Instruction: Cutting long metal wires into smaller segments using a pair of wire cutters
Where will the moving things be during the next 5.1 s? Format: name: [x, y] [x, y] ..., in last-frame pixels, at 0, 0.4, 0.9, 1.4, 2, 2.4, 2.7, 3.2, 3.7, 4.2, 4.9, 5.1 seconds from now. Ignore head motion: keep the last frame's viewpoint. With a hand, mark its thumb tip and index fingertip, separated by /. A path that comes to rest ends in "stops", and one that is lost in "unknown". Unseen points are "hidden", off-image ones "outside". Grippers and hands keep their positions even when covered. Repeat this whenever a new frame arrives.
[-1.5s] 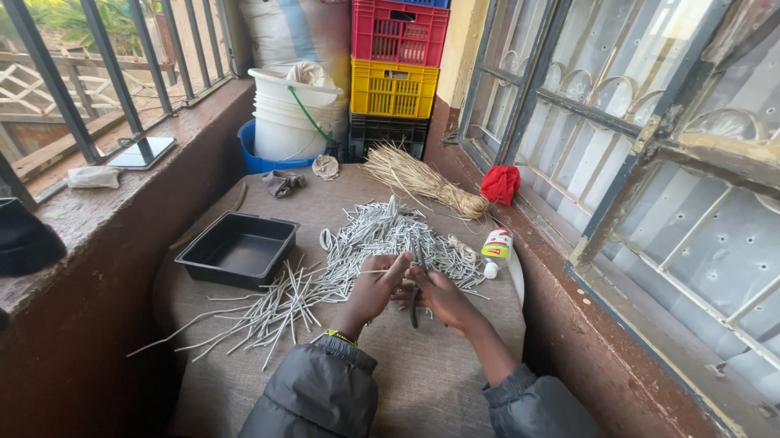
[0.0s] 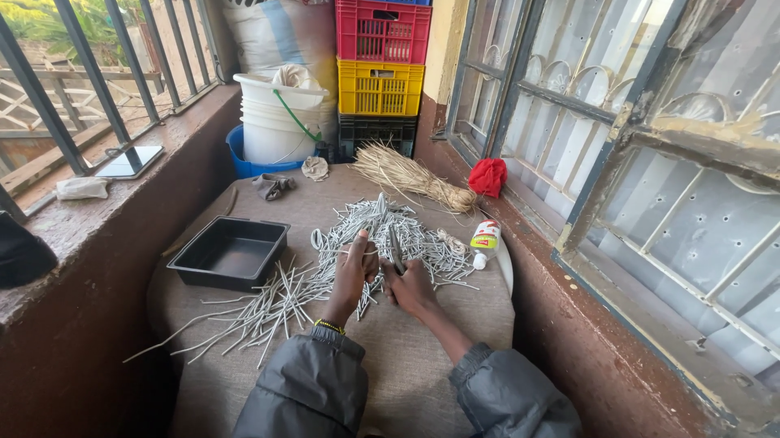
dark metal wire cutters: [397, 258] [394, 257] [399, 258] [393, 256] [394, 260] [388, 262] [380, 260] stops
gray metal wire: [361, 253] [358, 253] [359, 253] [354, 252] [355, 256] [341, 254] [329, 251] stops
left hand: [361, 230]/[363, 270] [361, 231]/[362, 269] [363, 231]/[364, 271] [358, 230]/[363, 267] [363, 233]/[361, 269] [350, 233]/[355, 269] [334, 228]/[348, 262] stops
right hand: [379, 260]/[385, 288] [376, 262]/[380, 289] [383, 261]/[385, 290] [369, 268]/[377, 292] [375, 272]/[391, 293] [371, 278]/[373, 295] [363, 276]/[368, 292] [358, 279]/[373, 299] [368, 273]/[383, 292] [359, 283]/[377, 296] [360, 267]/[381, 289] [366, 268]/[382, 289]

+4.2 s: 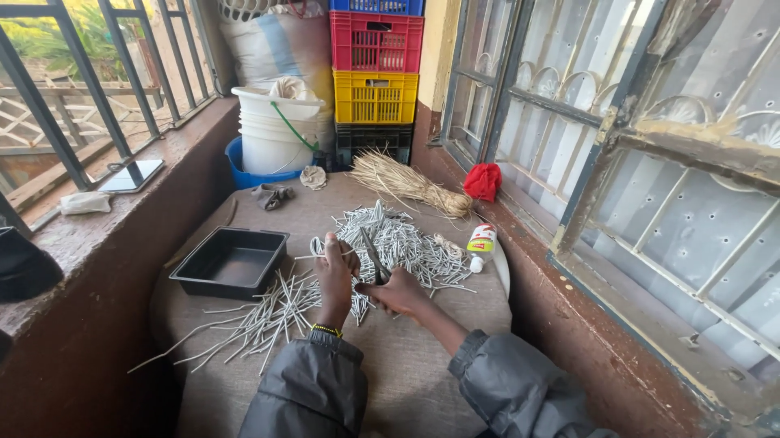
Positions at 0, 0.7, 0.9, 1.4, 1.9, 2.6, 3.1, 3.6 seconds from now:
dark metal wire cutters: [375, 262] [375, 261] [375, 262] [376, 266] [379, 266] [377, 274] [377, 278] [374, 287]
left hand: [326, 234]/[346, 266] [330, 236]/[349, 271] [328, 237]/[347, 269] [330, 238]/[338, 266] [325, 234]/[333, 270] [263, 296]/[255, 291] [340, 286]/[356, 258] [341, 244]/[359, 238]
right hand: [356, 289]/[374, 302] [357, 273]/[379, 295] [363, 274]/[380, 295] [355, 271]/[351, 282] [364, 274]/[353, 281] [364, 275]/[348, 291] [361, 281]/[350, 305] [359, 294]/[345, 302]

